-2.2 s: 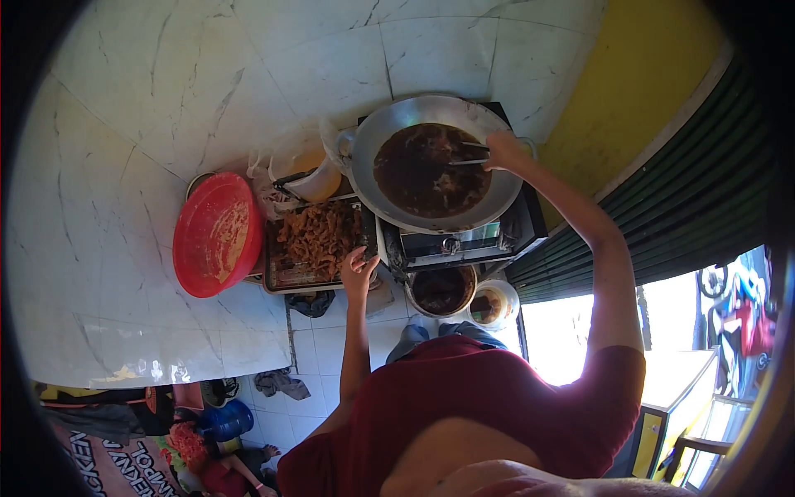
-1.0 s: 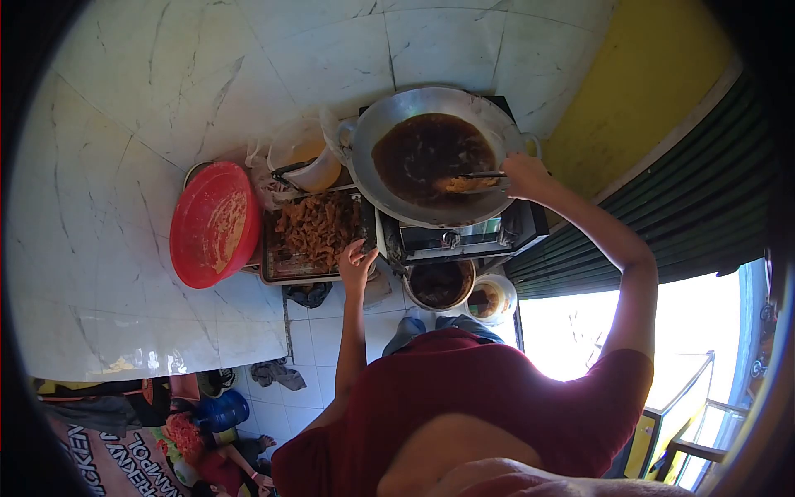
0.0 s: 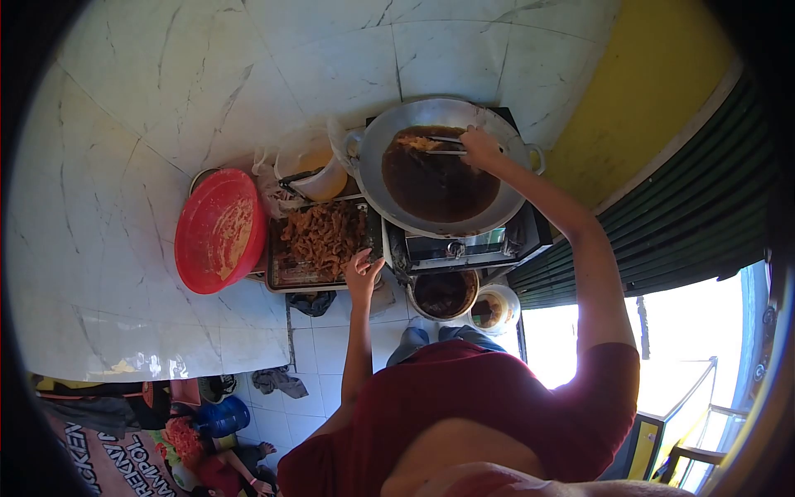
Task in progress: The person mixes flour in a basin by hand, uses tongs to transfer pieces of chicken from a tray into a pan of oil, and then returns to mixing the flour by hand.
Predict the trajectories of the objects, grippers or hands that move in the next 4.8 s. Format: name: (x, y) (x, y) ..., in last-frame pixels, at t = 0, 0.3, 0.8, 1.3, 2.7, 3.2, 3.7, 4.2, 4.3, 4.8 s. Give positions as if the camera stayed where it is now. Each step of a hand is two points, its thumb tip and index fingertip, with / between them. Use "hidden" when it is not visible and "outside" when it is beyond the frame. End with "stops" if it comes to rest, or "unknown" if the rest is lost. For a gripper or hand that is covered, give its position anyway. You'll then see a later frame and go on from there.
metal tongs: (447, 145) (433, 158) (462, 196) (502, 179) (434, 160) (471, 194) (480, 189) (482, 183) (480, 178) (371, 159)
golden battered chicken piece: (416, 143) (401, 157) (425, 198) (477, 188) (396, 156) (434, 195) (435, 194) hidden hidden hidden
left hand: (383, 259)/(370, 250) (383, 259)/(370, 250) (383, 259)/(370, 250) (383, 260)/(370, 250) (383, 259)/(369, 251) (383, 259)/(370, 250) (383, 259)/(370, 250) (382, 260)/(371, 252) (380, 262)/(370, 255) (400, 414)/(390, 415)
right hand: (466, 157)/(467, 145) (453, 170)/(452, 155) (487, 208)/(481, 189) (530, 195)/(525, 181) (455, 174)/(452, 157) (495, 209)/(492, 188) (507, 206)/(504, 182) (513, 193)/(504, 178) (511, 189)/(502, 173) (414, 168)/(397, 132)

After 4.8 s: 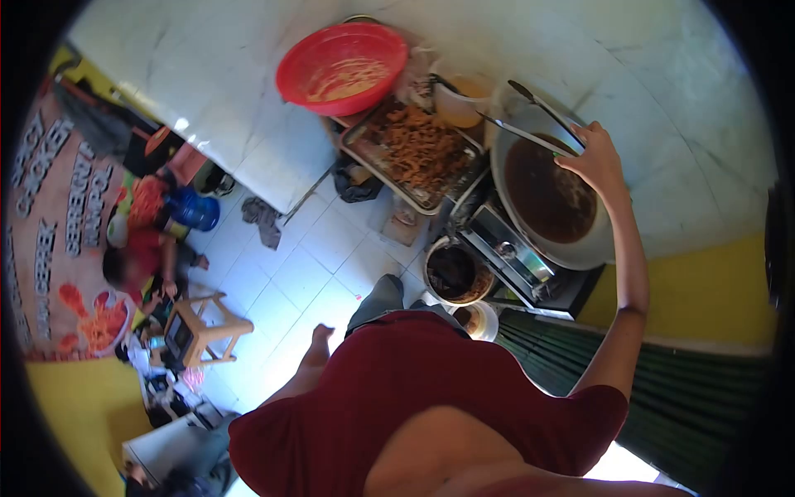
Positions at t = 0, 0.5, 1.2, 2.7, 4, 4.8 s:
metal tongs: (540, 124) (391, 100) (391, 69) (433, 76) (447, 162) (447, 162)
left hand: (336, 329)/(327, 323) (310, 342)/(305, 342) (277, 112)/(278, 104) (308, 89)/(314, 86) (313, 79)/(317, 76) (293, 65)/(295, 70)
right hand: (564, 162)/(574, 128) (410, 108)/(414, 81) (402, 69)/(411, 53) (412, 90)/(434, 82) (367, 76)/(376, 72) (346, 84)/(349, 80)

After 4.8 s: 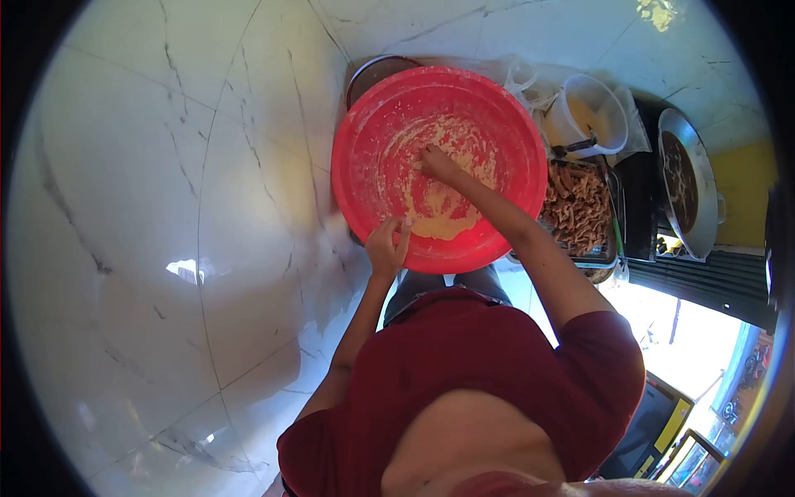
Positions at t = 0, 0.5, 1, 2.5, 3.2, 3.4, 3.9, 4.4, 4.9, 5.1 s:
left hand: (406, 223)/(406, 224) (406, 223)/(406, 224) (405, 222)/(406, 223) (407, 220)/(410, 224) (427, 196)/(425, 200) (504, 143)/(495, 133) (537, 120)/(537, 100) (537, 120)/(537, 101) (526, 143)/(523, 130) (490, 168)/(487, 157)
right hand: (421, 169)/(418, 160) (440, 229)/(437, 225) (446, 251)/(458, 246) (448, 148)/(447, 146) (539, 144)/(532, 136) (559, 143)/(552, 136) (526, 141)/(526, 143) (522, 130)/(529, 137) (526, 126)/(529, 138) (532, 136)/(530, 142)

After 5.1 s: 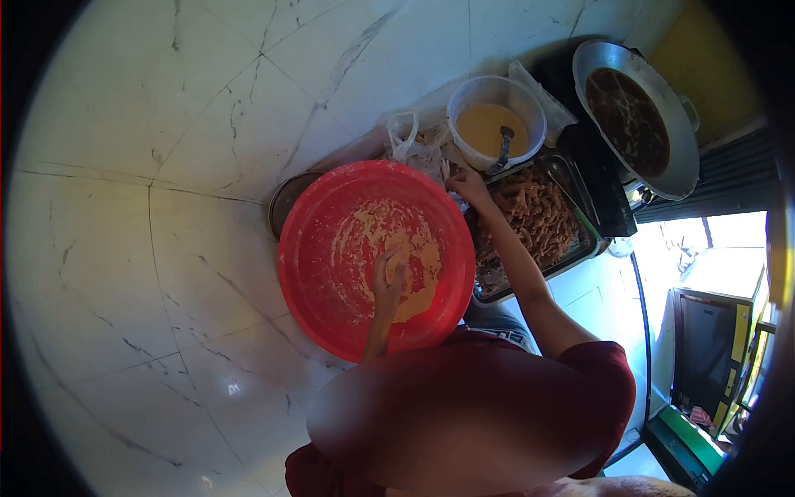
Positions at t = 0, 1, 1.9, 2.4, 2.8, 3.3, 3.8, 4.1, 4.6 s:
small pale raw chicken piece: hidden hidden hidden hidden (449, 172) (403, 228) (382, 223) (373, 287) (351, 282)
left hand: (403, 260)/(398, 248) (358, 321)/(355, 313) (421, 158)/(415, 144) (409, 161)/(412, 149) (411, 163)/(413, 151) (331, 276)/(331, 264) (314, 324)/(315, 317) (313, 326)/(317, 320) (314, 324)/(322, 320)
right hand: (446, 181)/(450, 185) (420, 311)/(423, 306) (442, 175)/(442, 169) (430, 174)/(439, 165) (446, 179)/(444, 169) (407, 238)/(405, 217) (378, 223)/(383, 221) (375, 287)/(381, 285) (350, 281)/(357, 280)

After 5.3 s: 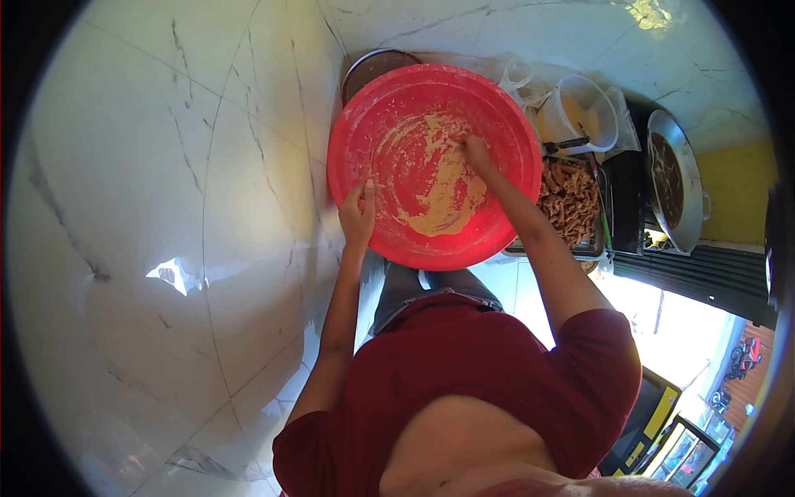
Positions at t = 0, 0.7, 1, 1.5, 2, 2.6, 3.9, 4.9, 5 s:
small pale raw chicken piece: (461, 144) (449, 144) (432, 189) (458, 139) (444, 191) hidden (428, 206) (415, 216) hidden
left hand: (369, 183)/(374, 186) (371, 185)/(376, 187) (372, 183)/(374, 186) (372, 185)/(373, 187) (372, 184)/(374, 186) (373, 186)/(376, 188) (401, 192)/(396, 190) (398, 221)/(385, 209) (396, 216)/(385, 207)
right hand: (453, 142)/(459, 146) (442, 152)/(449, 156) (428, 195)/(437, 192) (454, 140)/(457, 140) (443, 192)/(451, 189) (462, 164)/(474, 160) (439, 213)/(442, 214) (430, 228)/(427, 222) (431, 211)/(433, 207)

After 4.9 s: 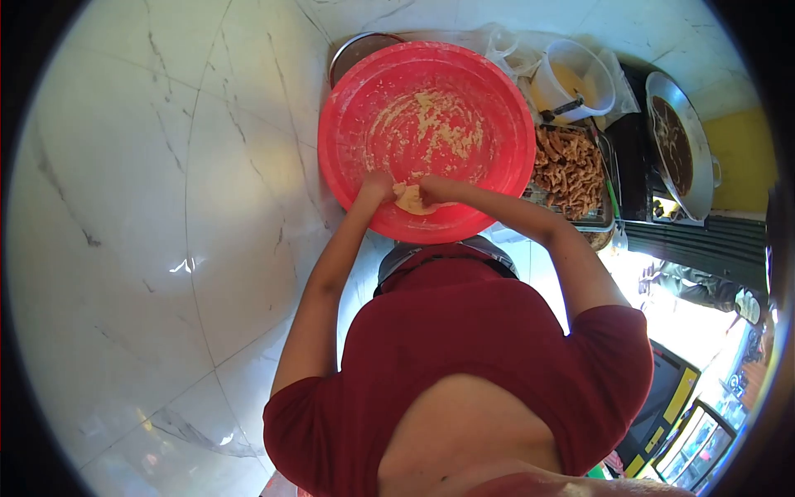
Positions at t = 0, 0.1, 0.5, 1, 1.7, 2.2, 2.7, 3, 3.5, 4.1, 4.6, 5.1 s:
left hand: (394, 199)/(382, 189) (391, 194)/(380, 186) (378, 186)/(379, 185) (383, 175)/(382, 169) (382, 166)/(380, 160) (379, 167)/(378, 161) (380, 166)/(378, 161) (377, 167)/(377, 161) (378, 165)/(379, 161) (376, 162)/(376, 159) (395, 163)/(391, 160) (380, 176)/(370, 164)
right hand: (427, 205)/(424, 199) (427, 187)/(429, 183) (404, 187)/(405, 186) (430, 218)/(436, 207) (433, 176)/(433, 173) (420, 173)/(418, 170) (418, 189)/(423, 186) (392, 190)/(401, 184) (441, 167)/(444, 163) (420, 215)/(427, 208) (412, 180)/(407, 169) (397, 171)/(398, 168)

